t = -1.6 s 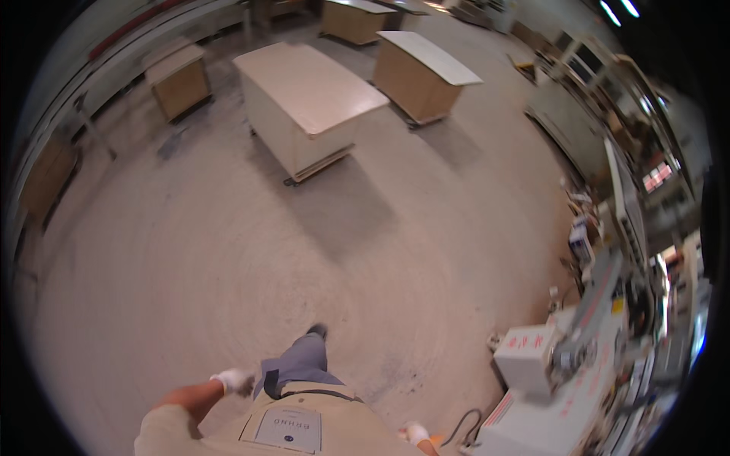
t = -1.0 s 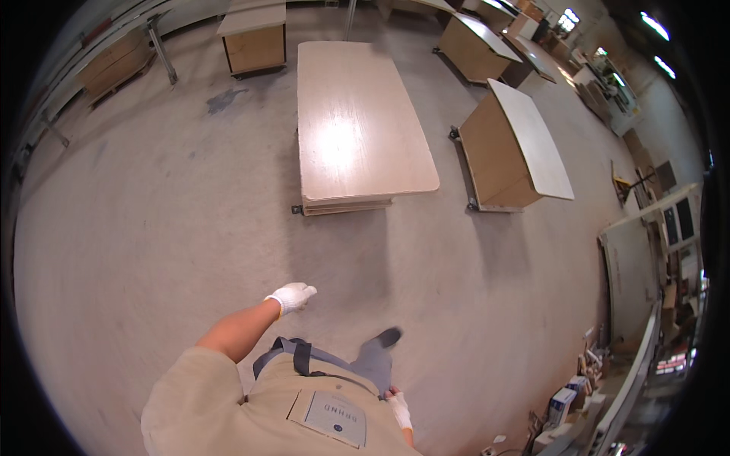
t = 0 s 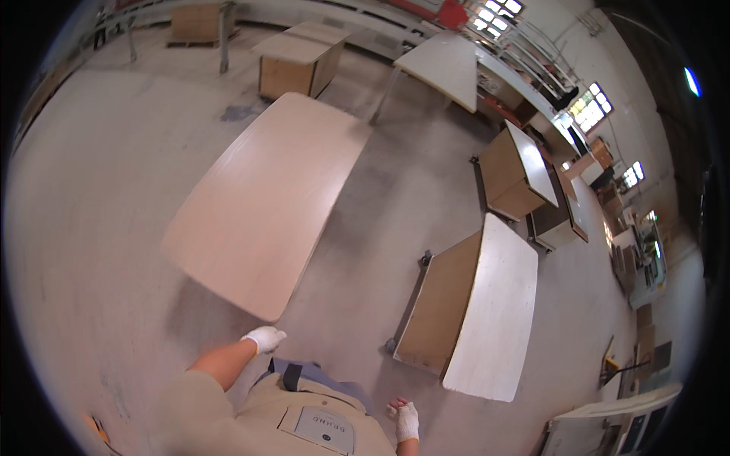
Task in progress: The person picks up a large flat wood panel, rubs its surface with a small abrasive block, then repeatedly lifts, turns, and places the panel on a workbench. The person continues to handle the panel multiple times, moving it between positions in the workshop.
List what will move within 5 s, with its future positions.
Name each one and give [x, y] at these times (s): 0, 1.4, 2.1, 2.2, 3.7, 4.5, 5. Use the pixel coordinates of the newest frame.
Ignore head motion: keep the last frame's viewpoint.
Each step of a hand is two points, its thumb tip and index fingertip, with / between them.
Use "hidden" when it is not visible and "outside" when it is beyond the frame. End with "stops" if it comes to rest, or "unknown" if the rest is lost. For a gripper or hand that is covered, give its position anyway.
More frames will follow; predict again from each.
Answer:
long grey wood-grain panel: [445, 66] [445, 66] [420, 58] [413, 54] [376, 108] [387, 113] [393, 106]
left hand: [285, 336]/[275, 347] [446, 2]/outside [399, 76]/[399, 78] [386, 68]/[386, 70] [288, 111]/[272, 115] [329, 72]/[317, 84] [324, 76]/[312, 91]
right hand: [402, 403]/[396, 399] [457, 162]/[451, 166] [430, 90]/[429, 93] [419, 80]/[418, 81] [360, 180]/[361, 180] [450, 101]/[449, 102] [447, 91]/[445, 99]

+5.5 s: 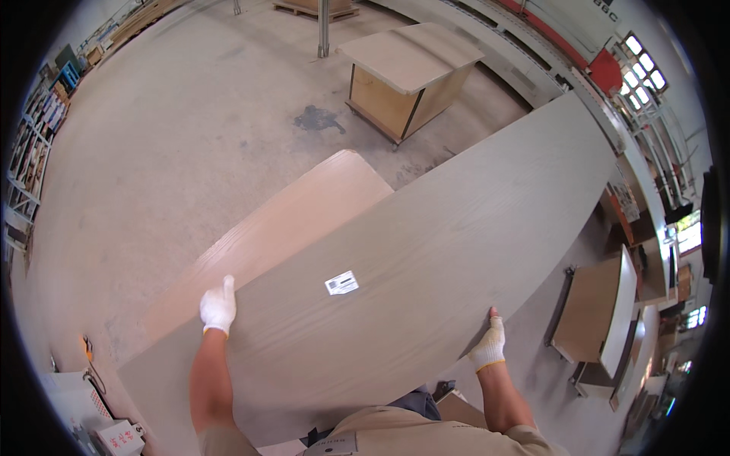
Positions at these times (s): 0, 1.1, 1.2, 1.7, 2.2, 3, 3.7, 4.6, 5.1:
long grey wood-grain panel: [399, 279] [314, 292] [315, 287] [289, 343] stops
left hand: [228, 276]/[226, 299] [140, 338]/[145, 354] [141, 329]/[145, 344] [215, 352]/[195, 342] [210, 349]/[193, 340] stops
right hand: [494, 307]/[481, 305] [374, 333]/[374, 333] [371, 332]/[373, 333] [349, 344]/[347, 340] [240, 312]/[235, 308] [236, 302]/[231, 299] [231, 304]/[228, 301] [237, 299]/[238, 294] [231, 305]/[229, 301]

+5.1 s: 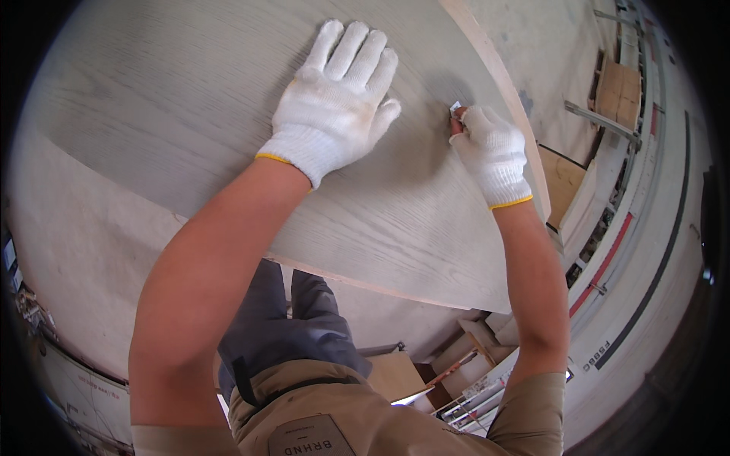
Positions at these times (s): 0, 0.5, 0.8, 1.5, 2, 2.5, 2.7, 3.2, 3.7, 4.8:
left hand: [392, 97]/[386, 57] [391, 99]/[388, 54] [394, 104]/[391, 55] [399, 103]/[388, 62] [395, 103]/[389, 61] [427, 100]/[446, 89] [430, 101]/[445, 101] [433, 102]/[445, 104] [432, 102]/[445, 104] [429, 101]/[439, 102]
right hand: [458, 125]/[463, 119] [461, 119]/[463, 116] [458, 125]/[465, 121] [461, 122]/[466, 120] [461, 122]/[465, 120] [467, 127]/[466, 127] [464, 127]/[465, 127] [463, 138]/[466, 131] [458, 135]/[463, 130] [456, 128]/[458, 122]

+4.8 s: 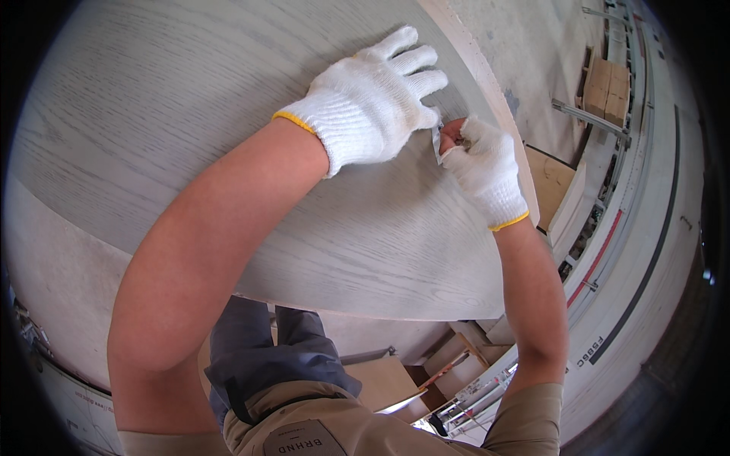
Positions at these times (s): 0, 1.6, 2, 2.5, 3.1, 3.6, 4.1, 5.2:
long grey wood-grain panel: hidden hidden hidden hidden hidden [583, 213] [583, 213] [563, 327]
left hand: [410, 117]/[422, 116] [414, 116]/[423, 116] [410, 115]/[420, 113] [405, 91]/[415, 81] [364, 94]/[367, 78] [316, 129]/[313, 116] [474, 240]/[472, 221] [538, 340]/[529, 325]
right hand: [442, 145]/[444, 137] [441, 142]/[448, 139] [437, 150]/[442, 143] [390, 187]/[393, 172] [325, 209]/[355, 164] [332, 331]/[340, 309] [376, 323]/[371, 314] [443, 325]/[438, 324]

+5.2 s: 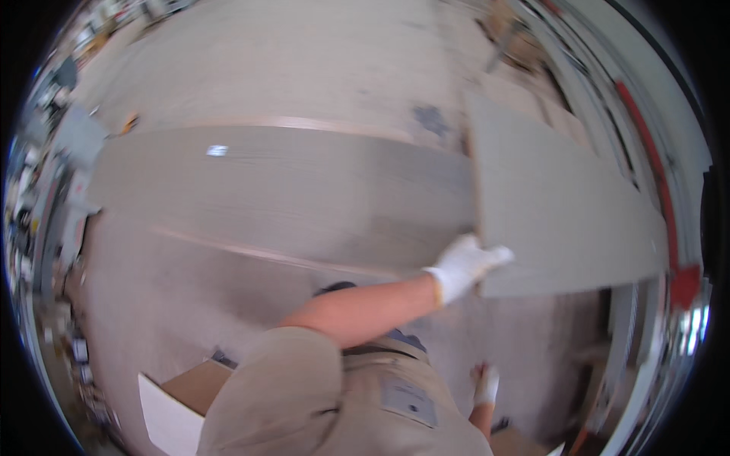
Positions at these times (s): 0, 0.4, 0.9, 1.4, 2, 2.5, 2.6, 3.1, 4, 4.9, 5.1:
long grey wood-grain panel: [559, 211] [557, 277] [572, 320] [574, 333] [516, 302] [393, 211] [352, 195] [375, 224] [428, 266] [393, 247] [251, 199]
left hand: [516, 259]/[503, 258] [474, 366]/[476, 342] [449, 416]/[456, 397] [483, 415]/[477, 404] [327, 344]/[350, 322] [174, 226]/[201, 208] [230, 234]/[254, 224] [230, 218]/[247, 219] [364, 169]/[349, 165] [393, 150]/[377, 154] [310, 127]/[298, 143]
right hand: [480, 366]/[477, 369] [599, 348]/[588, 334] [590, 377]/[590, 368] [587, 393]/[588, 380] [573, 399]/[569, 386] [430, 345]/[437, 329] [367, 312]/[372, 299] [437, 343]/[436, 333] [530, 394]/[524, 382] [510, 388]/[506, 379] [481, 350]/[474, 341]

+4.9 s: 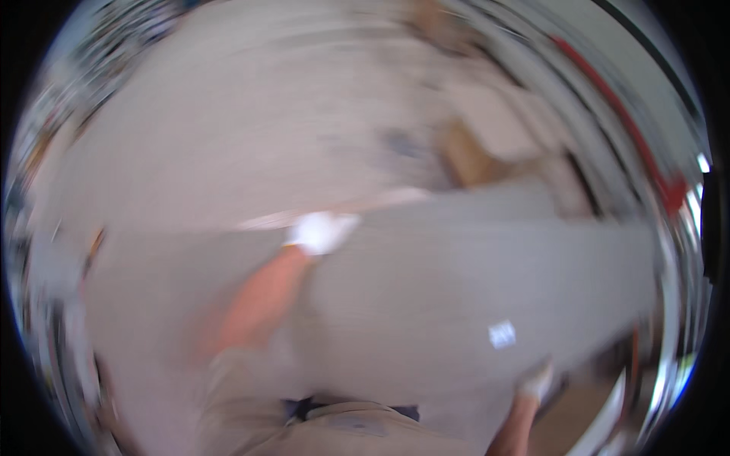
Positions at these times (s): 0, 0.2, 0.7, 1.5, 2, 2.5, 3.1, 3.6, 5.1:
long grey wood-grain panel: [394, 302] [238, 317] [277, 334] [372, 293] [350, 296] [252, 334] [234, 370] [239, 331] [391, 266]
left hand: [358, 220]/[340, 227] [267, 232]/[260, 248] [180, 295]/[182, 314] [166, 305]/[167, 323] [187, 287]/[185, 300] [183, 294]/[170, 281] [220, 437]/[230, 434] [185, 416]/[192, 404] [203, 281]/[196, 280]
right hand: [545, 349]/[537, 343] [508, 339]/[497, 334] [443, 335]/[428, 327] [420, 336]/[414, 343] [433, 332]/[426, 338] [469, 343]/[473, 349] [294, 278]/[292, 272] [238, 238]/[247, 232] [490, 303]/[487, 303]

